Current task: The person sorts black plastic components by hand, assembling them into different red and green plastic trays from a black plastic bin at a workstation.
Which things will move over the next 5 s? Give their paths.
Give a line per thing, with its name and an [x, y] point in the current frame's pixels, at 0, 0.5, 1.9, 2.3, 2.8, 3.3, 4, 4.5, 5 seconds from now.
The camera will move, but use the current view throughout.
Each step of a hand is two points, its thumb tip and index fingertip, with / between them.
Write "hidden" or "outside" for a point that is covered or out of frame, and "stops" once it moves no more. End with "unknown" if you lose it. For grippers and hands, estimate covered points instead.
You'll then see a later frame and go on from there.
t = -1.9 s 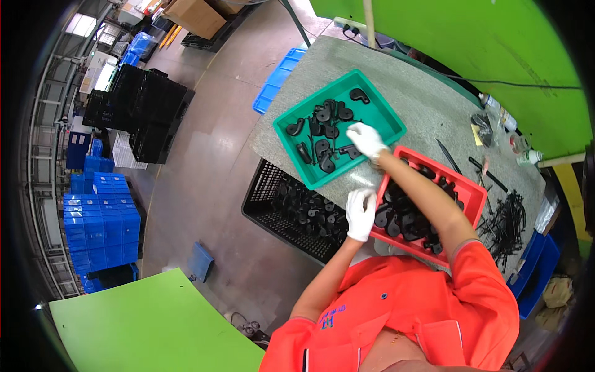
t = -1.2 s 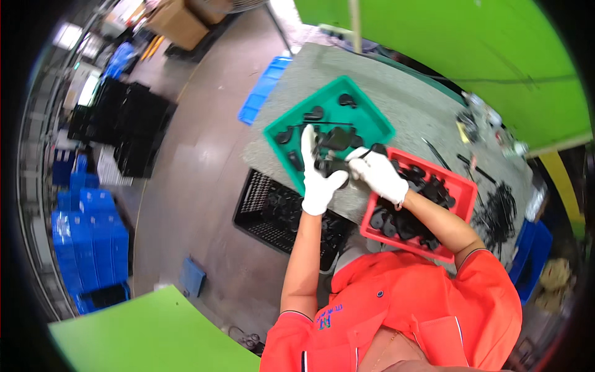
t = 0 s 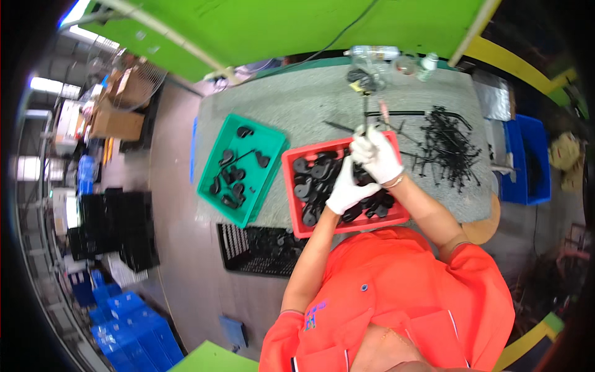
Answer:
black plastic sprue with molded parts: [365, 126] [372, 165] hidden hidden hidden hidden hidden hidden hidden
black plastic sprue with molded parts: [242, 156] [242, 156] [247, 153] [273, 176] [352, 169] [376, 146] [459, 144] hidden hidden
left hand: [377, 187]/[362, 154] [385, 189]/[380, 178] [273, 223]/[258, 220] [259, 188]/[226, 174] [336, 165]/[326, 166] [384, 185]/[374, 174] [365, 187]/[353, 172] [261, 213]/[255, 212] [257, 226]/[253, 223]
right hand: [373, 127]/[362, 134] [376, 165]/[370, 167] [248, 154]/[250, 152] [278, 176]/[280, 170] [360, 171]/[364, 167] [382, 148]/[380, 156] [467, 138]/[468, 133] [286, 165]/[285, 161] [235, 185]/[242, 183]

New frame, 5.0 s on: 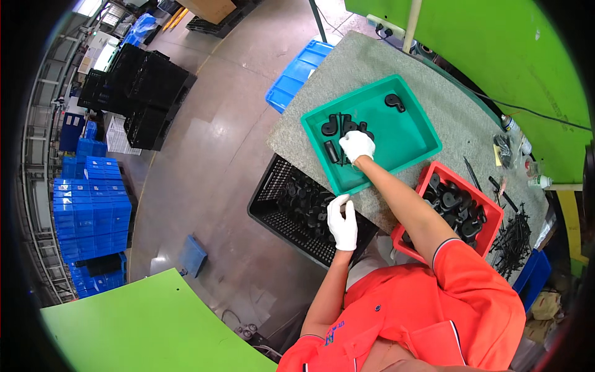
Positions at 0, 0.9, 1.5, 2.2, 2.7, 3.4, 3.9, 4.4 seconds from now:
black plastic sprue with molded parts: [341, 139] [406, 157] [462, 208] [497, 209] [499, 230] [491, 231] [507, 229] [506, 239]
left hand: [349, 202]/[346, 196] [401, 177]/[379, 130] [443, 200]/[442, 183] [476, 249]/[479, 225] [475, 253]/[483, 237] [475, 251]/[477, 240] [409, 161]/[404, 144] [385, 107]/[388, 98]
right hand: [342, 139]/[347, 142] [418, 177]/[418, 182] [474, 223]/[472, 220] [491, 210]/[486, 212] [500, 220]/[494, 222] [501, 214]/[493, 215] [510, 226]/[501, 230] [504, 243]/[496, 245]

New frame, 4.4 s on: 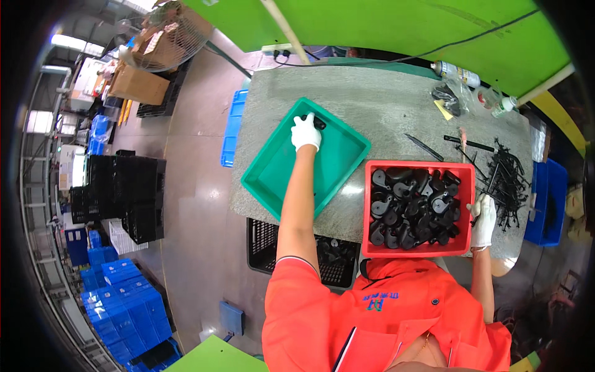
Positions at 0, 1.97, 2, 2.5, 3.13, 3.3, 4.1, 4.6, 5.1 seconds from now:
green plastic tray: [306, 162] [271, 226] [269, 236] [347, 308] [396, 292] [397, 298] [398, 295] [422, 283] [450, 270]
pile of black plastic sprues: [506, 182] [506, 187] [505, 188] [513, 196] [519, 197] [519, 197] [519, 197] [509, 217] [506, 240]
left hand: [311, 129]/[311, 118] [275, 267]/[276, 260] [276, 279]/[276, 272] [346, 342]/[342, 336] [391, 328]/[388, 324] [392, 332]/[389, 328] [387, 331]/[385, 326] [405, 313]/[402, 307] [429, 292]/[426, 287]
right hand: [488, 195]/[480, 201] [503, 200]/[504, 201] [504, 201]/[504, 202] [514, 211]/[514, 212] [461, 161]/[462, 162] [456, 144]/[456, 147] [517, 170]/[516, 166] [515, 191]/[515, 190] [512, 213]/[511, 213]

